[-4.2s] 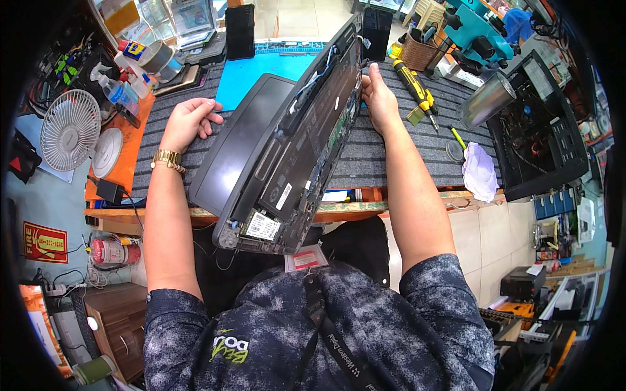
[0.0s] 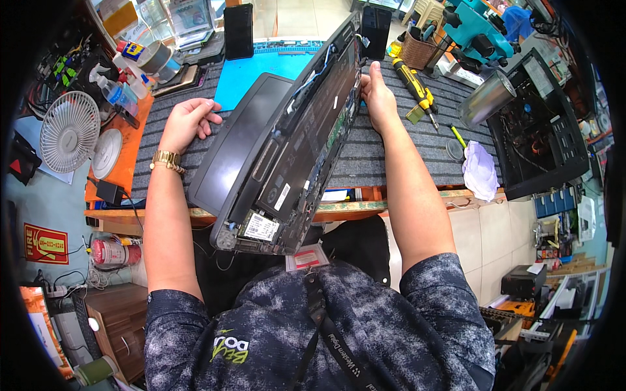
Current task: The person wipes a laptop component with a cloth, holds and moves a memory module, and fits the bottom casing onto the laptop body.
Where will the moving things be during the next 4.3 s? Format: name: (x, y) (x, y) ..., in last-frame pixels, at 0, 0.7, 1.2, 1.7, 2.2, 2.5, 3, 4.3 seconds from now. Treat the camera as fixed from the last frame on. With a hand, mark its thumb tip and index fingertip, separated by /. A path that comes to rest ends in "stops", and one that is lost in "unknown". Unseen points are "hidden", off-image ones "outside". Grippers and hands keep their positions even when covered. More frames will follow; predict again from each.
black laptop with exposed underside: (288, 147) (289, 146) (288, 147) (288, 147) (289, 147) (290, 147) (293, 147) (301, 145)
right hand: (376, 66)/(346, 81) (378, 63)/(343, 82) (378, 63)/(342, 78) (377, 61)/(337, 74) (379, 62)/(336, 73) (379, 61)/(337, 72) (379, 61)/(335, 72) (387, 63)/(343, 74)

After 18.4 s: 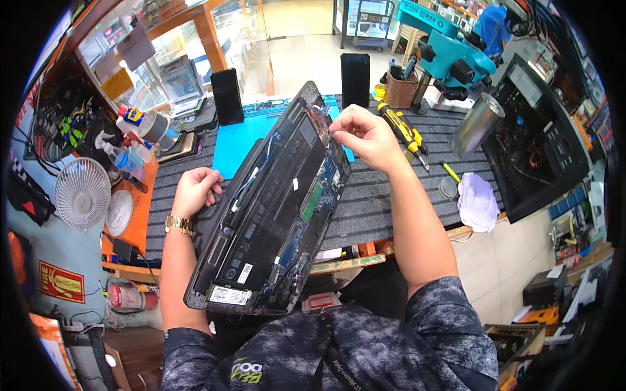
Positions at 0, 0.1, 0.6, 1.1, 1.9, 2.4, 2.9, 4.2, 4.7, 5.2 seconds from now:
black laptop with exposed underside: (274, 207) (279, 208) (283, 209) (283, 208) (286, 209) (286, 210) (281, 211) (274, 212) stops
green memory module: (313, 201) (313, 201) (313, 201) (313, 201) (313, 201) (313, 201) (313, 201) (313, 200) (315, 201) (322, 214)
black charger cable with plug: hidden hidden hidden hidden (198, 293) (195, 293) (190, 290) (175, 293) stops
left hand: (217, 173)/(220, 182) (219, 173)/(223, 182) (224, 177)/(229, 183) (219, 176)/(224, 183) (293, 318)/(298, 313) (303, 302)/(302, 279) (266, 328)/(271, 323) (238, 307)/(238, 285) (237, 306)/(239, 286) (239, 305)/(237, 279)
right hand: (336, 138)/(335, 134) (338, 138)/(337, 133) (341, 125)/(340, 124) (363, 138)/(365, 138) (357, 135)/(350, 146) (356, 137)/(349, 151) (350, 167)/(351, 161) (311, 219)/(326, 186) (310, 224)/(331, 183) (314, 239)/(337, 199)

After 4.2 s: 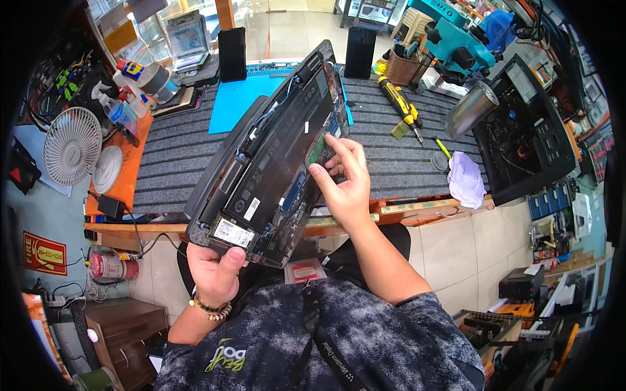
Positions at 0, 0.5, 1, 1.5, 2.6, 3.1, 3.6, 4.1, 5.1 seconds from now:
green memory module: (316, 152) (318, 152) (324, 164) (299, 191) (296, 191) (296, 192) (292, 190) (298, 187) (298, 187)
left hand: (237, 251)/(237, 230) (236, 251)/(237, 232) (238, 250)/(235, 224) (238, 249)/(233, 218) (240, 249)/(238, 229) (240, 249)/(237, 227) (238, 245)/(239, 234) (231, 281)/(247, 284) (295, 259)/(303, 251)
right hand: (312, 171)/(329, 139) (310, 175)/(334, 137) (314, 189)/(340, 152) (294, 217)/(317, 176) (290, 216)/(313, 174) (305, 203)/(310, 174) (300, 195)/(321, 154) (366, 112)/(362, 110) (352, 116)/(346, 113)

